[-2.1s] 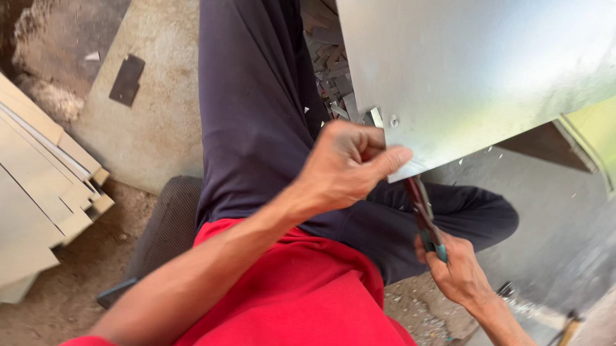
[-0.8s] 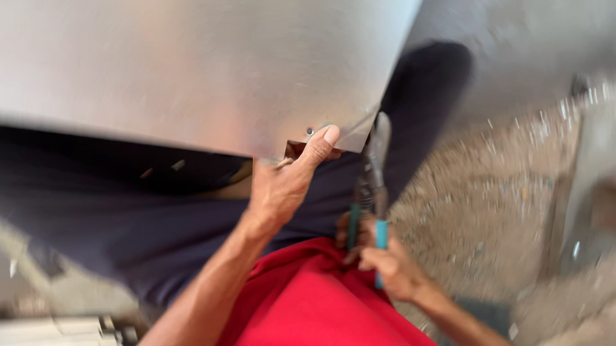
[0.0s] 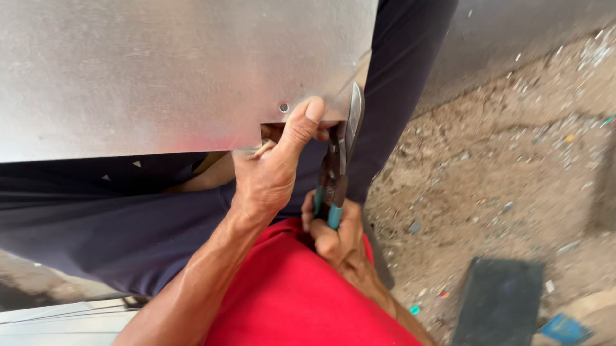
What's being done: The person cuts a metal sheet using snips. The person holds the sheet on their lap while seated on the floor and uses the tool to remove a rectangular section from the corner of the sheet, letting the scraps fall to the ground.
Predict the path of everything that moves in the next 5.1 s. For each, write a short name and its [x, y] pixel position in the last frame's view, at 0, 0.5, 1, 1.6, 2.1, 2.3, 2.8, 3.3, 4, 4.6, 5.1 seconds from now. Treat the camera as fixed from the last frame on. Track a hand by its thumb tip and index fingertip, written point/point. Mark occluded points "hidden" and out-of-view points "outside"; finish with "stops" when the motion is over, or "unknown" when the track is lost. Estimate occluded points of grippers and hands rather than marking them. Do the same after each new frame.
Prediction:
large silver metal sheet: [188, 72] [60, 111] [59, 123] [50, 94] outside [1, 16] outside outside outside [87, 18] [127, 31]
teal-handled tin snips: [338, 163] [308, 171] [282, 153] [324, 211] [313, 234] stops
left hand: [315, 111]/[319, 110] [157, 177]/[164, 174] [99, 207]/[105, 200] [173, 183]/[161, 160] outside [134, 184]/[155, 186] outside outside/[74, 37] [74, 179]/[97, 206] [216, 135]/[304, 92] [254, 125]/[334, 93]
right hand: [319, 226]/[306, 211] [299, 219]/[298, 212] [287, 203]/[286, 195] [344, 263]/[357, 246] [202, 236]/[180, 211] [219, 247]/[204, 223] [219, 176]/[224, 152] [410, 172]/[403, 169] [430, 122]/[443, 110] [212, 113]/[203, 76] [410, 167]/[421, 153]

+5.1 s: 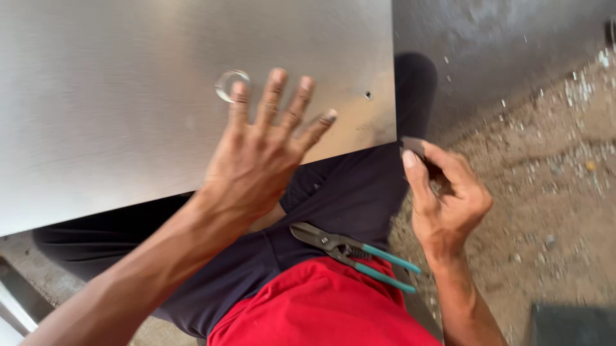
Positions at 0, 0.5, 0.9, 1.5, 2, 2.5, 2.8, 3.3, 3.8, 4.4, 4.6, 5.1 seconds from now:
large silver metal sheet: [193, 96] [232, 106] [232, 106] [229, 121] [233, 135] [120, 225] [112, 239] [150, 216] [247, 141] [224, 153] [212, 159] [195, 156]
teal-handled tin snips: [346, 251] [346, 251] [346, 251] [346, 251] [372, 228] [298, 236] [280, 235] [321, 216] [368, 210] [350, 201] [341, 206] [334, 195]
small dark metal marking gauge: [414, 147] [421, 154] [426, 158] [390, 175] [381, 178] [371, 182] stops
left hand: [278, 148]/[333, 111] [288, 155]/[346, 112] [293, 162]/[350, 116] [293, 162]/[351, 108] [296, 175]/[298, 169] [199, 278]/[203, 261] [199, 276]/[209, 265] [194, 256]/[203, 245] [335, 164]/[339, 159] [312, 175]/[313, 169] [306, 183]/[309, 179] [299, 191]/[304, 192]
right hand: [406, 155]/[413, 143] [409, 148]/[415, 146] [423, 153]/[423, 138] [396, 173]/[404, 152] [403, 258]/[403, 234] [366, 269]/[335, 242] [349, 261]/[323, 235] [365, 250]/[344, 235] [366, 280]/[345, 238] [335, 264]/[323, 245] [324, 258]/[316, 249] [325, 244]/[320, 241]

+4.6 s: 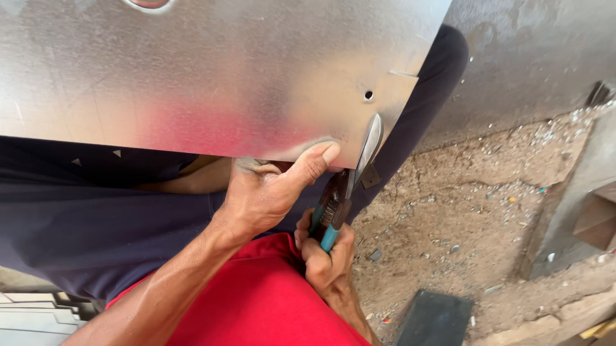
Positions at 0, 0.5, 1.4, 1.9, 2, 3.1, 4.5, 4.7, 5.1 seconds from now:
large silver metal sheet: [221, 77] [200, 62] [197, 19] [284, 23] [303, 31] [173, 117] [157, 123] [113, 112] [257, 76]
teal-handled tin snips: [346, 187] [344, 174] [383, 193] [377, 173] [380, 170] [366, 235] [319, 227] [367, 214] [373, 194]
left hand: [329, 153]/[329, 148] [320, 161]/[321, 164] [360, 119]/[364, 107] [415, 110]/[403, 103] [427, 113]/[412, 102] [179, 198]/[178, 176] [176, 212]/[184, 194] [191, 177]/[202, 165] [379, 139]/[378, 124]
right hand: [310, 241]/[301, 227] [314, 226]/[306, 219] [355, 236]/[350, 231] [330, 222]/[319, 195] [336, 220]/[327, 195] [400, 264]/[380, 236] [368, 254]/[350, 234] [376, 269]/[355, 241] [345, 260]/[332, 234]

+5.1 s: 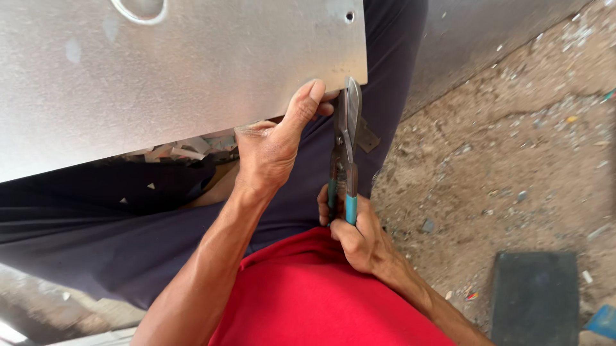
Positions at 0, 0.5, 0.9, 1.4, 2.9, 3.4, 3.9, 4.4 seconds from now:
large silver metal sheet: [173, 72] [171, 75] [167, 88] [145, 92] [145, 81] [138, 82] [59, 59] [10, 154]
teal-handled tin snips: [346, 154] [349, 153] [325, 181] [324, 149] [341, 181] [345, 177] [357, 156] [434, 76]
left hand: [317, 95]/[319, 82] [243, 126]/[242, 110] [157, 130]/[170, 117] [160, 121]/[203, 116] [278, 86]/[276, 89] [252, 74]/[266, 70] outside [113, 172]/[136, 156]
right hand: [339, 226]/[323, 205] [341, 219]/[330, 211] [361, 238]/[343, 211] [355, 205]/[345, 181] [353, 236]/[349, 231] [359, 235]/[351, 230] [385, 178]/[369, 155] [427, 82]/[419, 86]

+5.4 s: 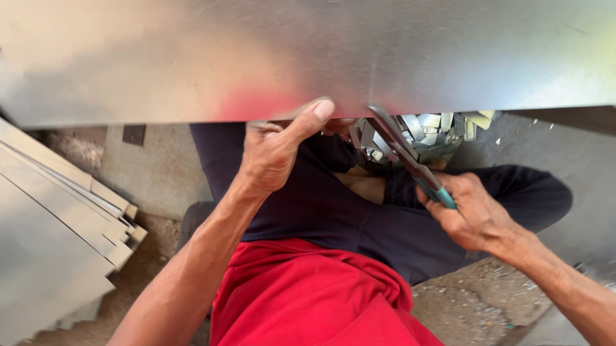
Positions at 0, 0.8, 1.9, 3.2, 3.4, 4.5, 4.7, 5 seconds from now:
large silver metal sheet: [308, 58] [289, 76] [335, 57] [349, 66] [340, 67] [344, 42] [356, 42] [358, 29]
teal-handled tin snips: [412, 161] [425, 170] [424, 272] stops
small dark metal marking gauge: [471, 227] [471, 227] hidden [485, 133] [468, 130] [507, 159] [501, 124] [458, 172]
left hand: [324, 113]/[333, 103] [414, 123]/[408, 117] [138, 103]/[135, 102] [397, 157]/[393, 172] [393, 154]/[386, 172] [395, 156]/[389, 158] [411, 156]/[401, 167] [411, 149]/[400, 148]
right hand: [430, 203]/[427, 199] [375, 207]/[369, 213] [442, 121]/[434, 119] [494, 146]/[505, 139] [482, 140]/[491, 134] [536, 174]/[515, 154] [536, 135]/[541, 123] [486, 181]/[476, 169]

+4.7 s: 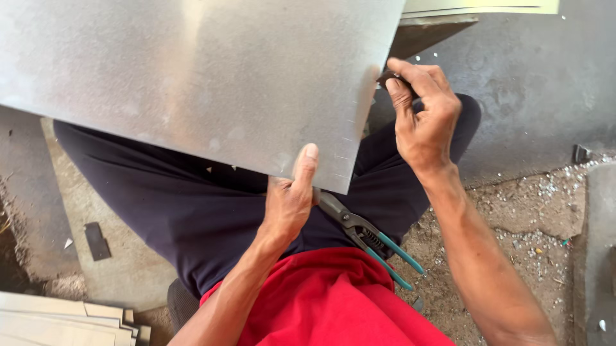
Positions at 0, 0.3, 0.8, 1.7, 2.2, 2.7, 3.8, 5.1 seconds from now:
large silver metal sheet: [221, 82] [215, 73] [281, 74] [335, 67] [285, 83] [173, 126] [161, 131] [80, 174]
teal-handled tin snips: [364, 233] [364, 233] [369, 226] [427, 166] [384, 211] [281, 237] [212, 242] [228, 226]
small dark metal marking gauge: [389, 79] [389, 135] [390, 197] stops
left hand: [315, 142]/[323, 154] [309, 137]/[312, 139] [296, 137]/[295, 143] [407, 118]/[408, 122] [377, 129]/[360, 122] [184, 231]/[189, 225] [194, 238]/[205, 237] [105, 269]/[113, 247]
right hand: [394, 76]/[394, 66] [390, 130]/[376, 125] [405, 273]/[410, 253] [421, 221]/[398, 207] [383, 256]/[375, 252] [343, 259]/[315, 241] [284, 243]/[274, 236] [308, 227]/[286, 214]

